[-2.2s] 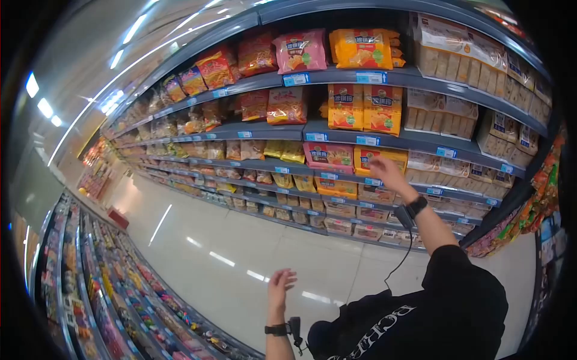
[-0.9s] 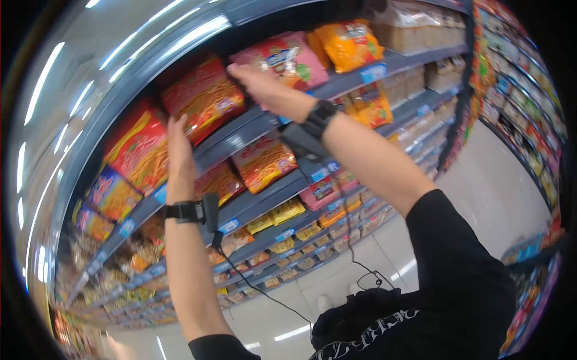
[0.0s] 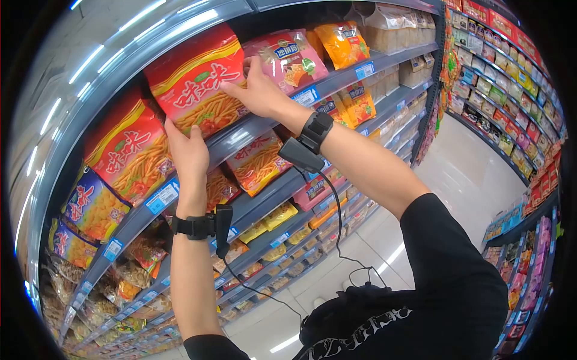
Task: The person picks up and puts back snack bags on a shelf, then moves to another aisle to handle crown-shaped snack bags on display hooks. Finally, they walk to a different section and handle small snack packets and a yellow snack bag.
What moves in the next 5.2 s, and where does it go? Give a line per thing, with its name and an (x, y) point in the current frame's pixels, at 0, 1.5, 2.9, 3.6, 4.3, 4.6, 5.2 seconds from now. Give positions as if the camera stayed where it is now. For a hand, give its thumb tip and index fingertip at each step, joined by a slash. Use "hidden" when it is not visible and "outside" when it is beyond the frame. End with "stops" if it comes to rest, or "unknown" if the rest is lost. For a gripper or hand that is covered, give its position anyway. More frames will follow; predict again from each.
red Mimi snack bag: (198, 84) (213, 87) hidden hidden hidden hidden hidden
pink sachima snack bag: (287, 61) (286, 58) (444, 79) hidden hidden hidden hidden
left hand: (193, 125)/(172, 116) (246, 167)/(223, 136) (483, 216)/(482, 219) (488, 148)/(487, 152) (498, 125)/(497, 128) (500, 120)/(500, 123) (519, 124)/(519, 126)
right hand: (221, 86)/(245, 61) (301, 80)/(323, 49) (507, 226)/(504, 225) (504, 169)/(502, 172) (512, 133)/(511, 135) (517, 131)/(516, 132) (533, 141)/(532, 142)

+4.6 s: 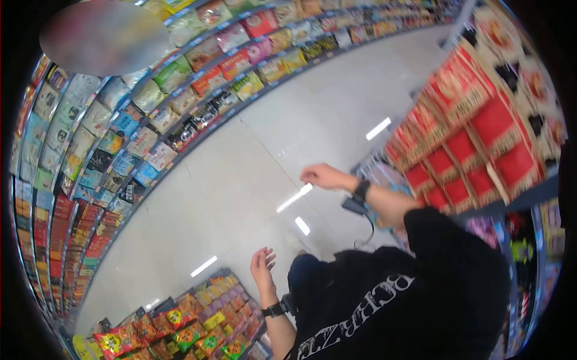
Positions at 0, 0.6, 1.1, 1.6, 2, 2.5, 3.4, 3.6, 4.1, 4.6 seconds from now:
left hand: (260, 253)/(264, 248) (261, 99)/(266, 103) (297, 40)/(303, 46) (331, 17)/(332, 20) (365, 8)/(367, 11) (384, 3)/(386, 5) (418, 5)/(417, 5) (421, 4)/(419, 2) (427, 5)/(426, 4) (441, 9)/(439, 7)
right hand: (304, 180)/(303, 179) (332, 93)/(330, 94) (344, 42)/(342, 43) (384, 35)/(379, 38) (401, 35)/(396, 35) (422, 19)/(419, 20) (440, 19)/(439, 20) (444, 18)/(442, 18) (449, 16)/(447, 16) (457, 20)/(455, 19)

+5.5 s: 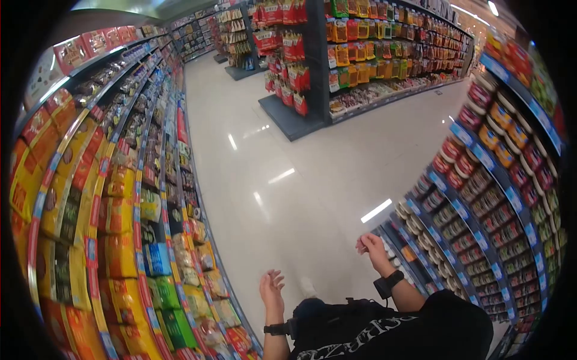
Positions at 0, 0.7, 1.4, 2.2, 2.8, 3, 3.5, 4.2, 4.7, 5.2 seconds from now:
red crown-shaped snack bag: hidden (266, 40) (266, 40) (266, 40) (266, 40) (266, 40) (266, 40) (258, 42) (249, 43) (247, 50)
left hand: (267, 274)/(272, 271) (229, 152)/(232, 153) (213, 98)/(218, 100) (229, 65)/(232, 67) (245, 47)/(247, 49) (252, 43)/(253, 43) (257, 40)/(258, 42) (255, 38)/(257, 39) (244, 42)/(248, 42) (241, 48)/(245, 48)
right hand: (363, 236)/(359, 243) (287, 126)/(284, 129) (258, 82)/(256, 84) (259, 55)/(259, 56) (264, 44)/(266, 45) (267, 42)/(271, 42) (270, 36)/(275, 37) (258, 39)/(260, 40) (249, 40)/(251, 42) (266, 37)/(271, 38)

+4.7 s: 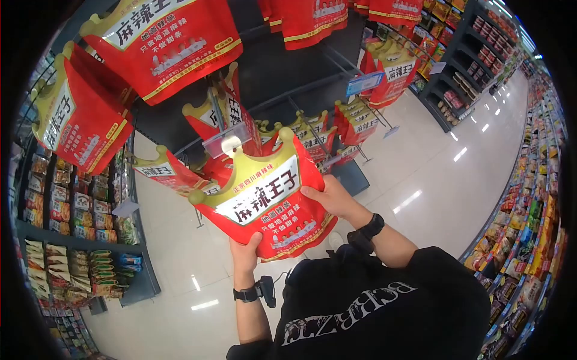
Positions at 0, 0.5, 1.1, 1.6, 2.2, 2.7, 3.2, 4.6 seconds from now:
red crown-shaped snack bag: (272, 205) (278, 229) (272, 224) (268, 220) (275, 228) (283, 229) (272, 242) (259, 243)
red crown-shaped snack bag: (225, 119) (225, 119) (242, 139) (263, 160) (282, 185) (337, 221) hidden hidden
left hand: (258, 231)/(245, 216) (270, 254)/(255, 240) unknown
right hand: (302, 188)/(299, 187) (278, 120)/(275, 113) (250, 109)/(247, 113) (277, 139)/(272, 138) (295, 186)/(287, 179) (301, 191)/(295, 182) (280, 126)/(272, 133) (242, 127)/(246, 116)

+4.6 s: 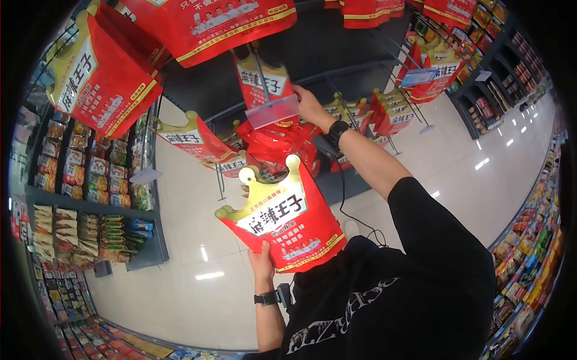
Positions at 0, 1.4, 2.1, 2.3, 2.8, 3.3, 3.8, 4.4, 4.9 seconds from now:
red crown-shaped snack bag: (284, 223) (278, 222) (275, 221) (273, 222) (269, 226) (265, 238) (285, 235) (337, 238) (303, 245)
red crown-shaped snack bag: (278, 144) (276, 140) (277, 137) (277, 137) (280, 138) (294, 162) (348, 224) (433, 221) (385, 264)
left hand: (264, 240)/(263, 233) (260, 240)/(259, 236) (257, 240)/(256, 234) (255, 241)/(255, 236) (251, 244)/(252, 239) (246, 253)/(248, 247) (286, 249)/(286, 243) (323, 250)/(321, 245) (349, 243)/(341, 234)
right hand: (283, 101)/(286, 90) (294, 125)/(296, 123) (298, 130)/(296, 136) (298, 131)/(295, 137) (304, 131)/(300, 136) (325, 154)/(319, 159) (368, 225)/(373, 177) (429, 214)/(439, 189) (362, 271)/(362, 256)

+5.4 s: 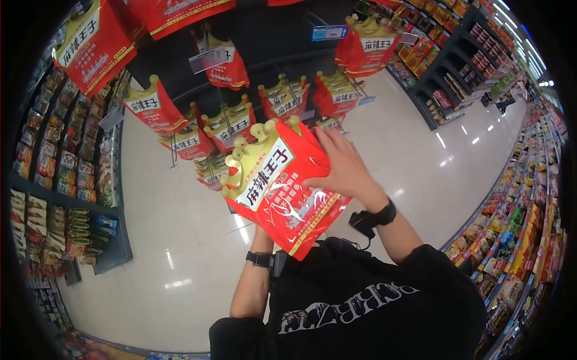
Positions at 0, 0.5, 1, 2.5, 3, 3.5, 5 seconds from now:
red crown-shaped snack bag: (284, 187) (279, 203) (278, 206) (286, 202) (285, 199) (287, 198) (339, 150)
right hand: (313, 170)/(318, 126) (310, 187)/(312, 164) (308, 186)/(314, 182) (308, 176)/(306, 180) (311, 174)/(304, 173) (313, 177)/(304, 176) (360, 138)/(353, 139)

